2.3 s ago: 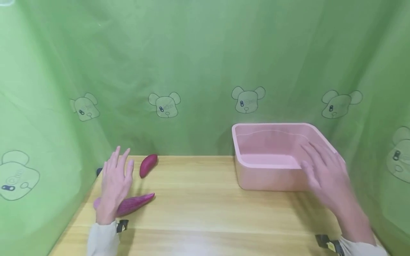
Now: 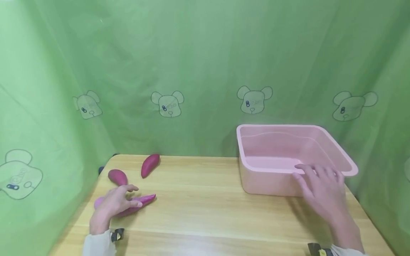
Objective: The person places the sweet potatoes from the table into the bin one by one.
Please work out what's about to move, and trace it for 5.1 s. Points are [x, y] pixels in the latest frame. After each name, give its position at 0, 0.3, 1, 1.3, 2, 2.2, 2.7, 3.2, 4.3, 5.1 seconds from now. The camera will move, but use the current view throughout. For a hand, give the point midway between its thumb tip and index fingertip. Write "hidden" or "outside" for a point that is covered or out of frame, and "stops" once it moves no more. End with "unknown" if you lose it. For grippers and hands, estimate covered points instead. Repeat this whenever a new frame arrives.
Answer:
long purple sweet potato: [127, 206] [127, 206] [127, 203] [126, 202] [130, 194] [130, 192] [132, 187] [132, 182] [133, 175] [142, 174]
left hand: [152, 195] [151, 199] [147, 205] [147, 203] [149, 194] [148, 193] [150, 185] [149, 178] [151, 171] [159, 171]

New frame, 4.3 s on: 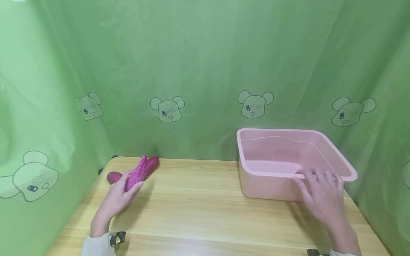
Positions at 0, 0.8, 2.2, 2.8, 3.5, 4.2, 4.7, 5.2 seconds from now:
long purple sweet potato: [133, 180] [142, 179] [152, 181] [153, 179] [157, 175] [162, 170] [166, 169] [171, 167]
left hand: [151, 175] [159, 175] [168, 178] [169, 175] [174, 169] [179, 166] [184, 166] [189, 165]

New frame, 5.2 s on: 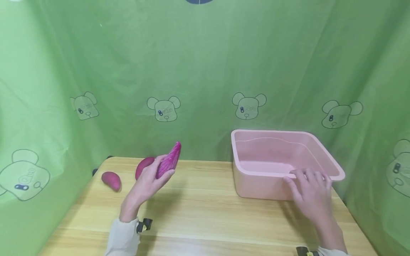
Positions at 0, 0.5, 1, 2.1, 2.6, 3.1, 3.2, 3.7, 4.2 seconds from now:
long purple sweet potato: [166, 165] [171, 162] [175, 160] [183, 156] [187, 154] [192, 154] [193, 154] [196, 153] [201, 152]
left hand: [183, 163] [187, 160] [192, 158] [199, 155] [203, 154] [208, 154] [209, 154] [213, 154] [217, 153]

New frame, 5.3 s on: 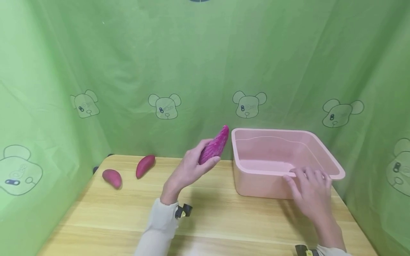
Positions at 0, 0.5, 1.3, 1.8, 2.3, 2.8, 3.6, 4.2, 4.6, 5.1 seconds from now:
long purple sweet potato: [212, 149] [218, 148] [225, 149] [230, 149] [234, 149] [240, 148] [248, 150] [252, 150] stops
left hand: [228, 150] [233, 148] [240, 149] [243, 152] [247, 152] [252, 151] [261, 153] [265, 153] stops

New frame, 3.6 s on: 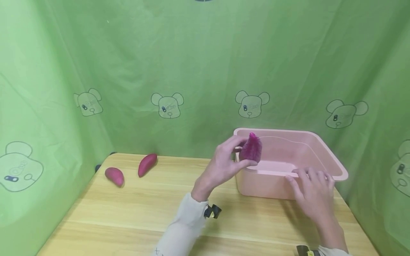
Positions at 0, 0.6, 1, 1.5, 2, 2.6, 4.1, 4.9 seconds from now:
long purple sweet potato: [250, 150] [254, 150] [255, 151] [255, 152] [255, 152] [255, 151] [256, 155] [256, 166]
left hand: [264, 152] [268, 153] [268, 154] [268, 154] [268, 153] [267, 153] [269, 154] [269, 159]

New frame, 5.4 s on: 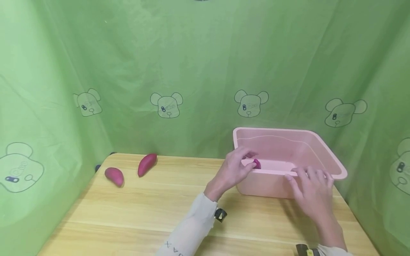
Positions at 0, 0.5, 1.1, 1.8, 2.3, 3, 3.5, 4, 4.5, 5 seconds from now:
left hand: [266, 159] [259, 159] [241, 161] [224, 160] [211, 159] [201, 159] [190, 157] [180, 155] [166, 154] [155, 154]

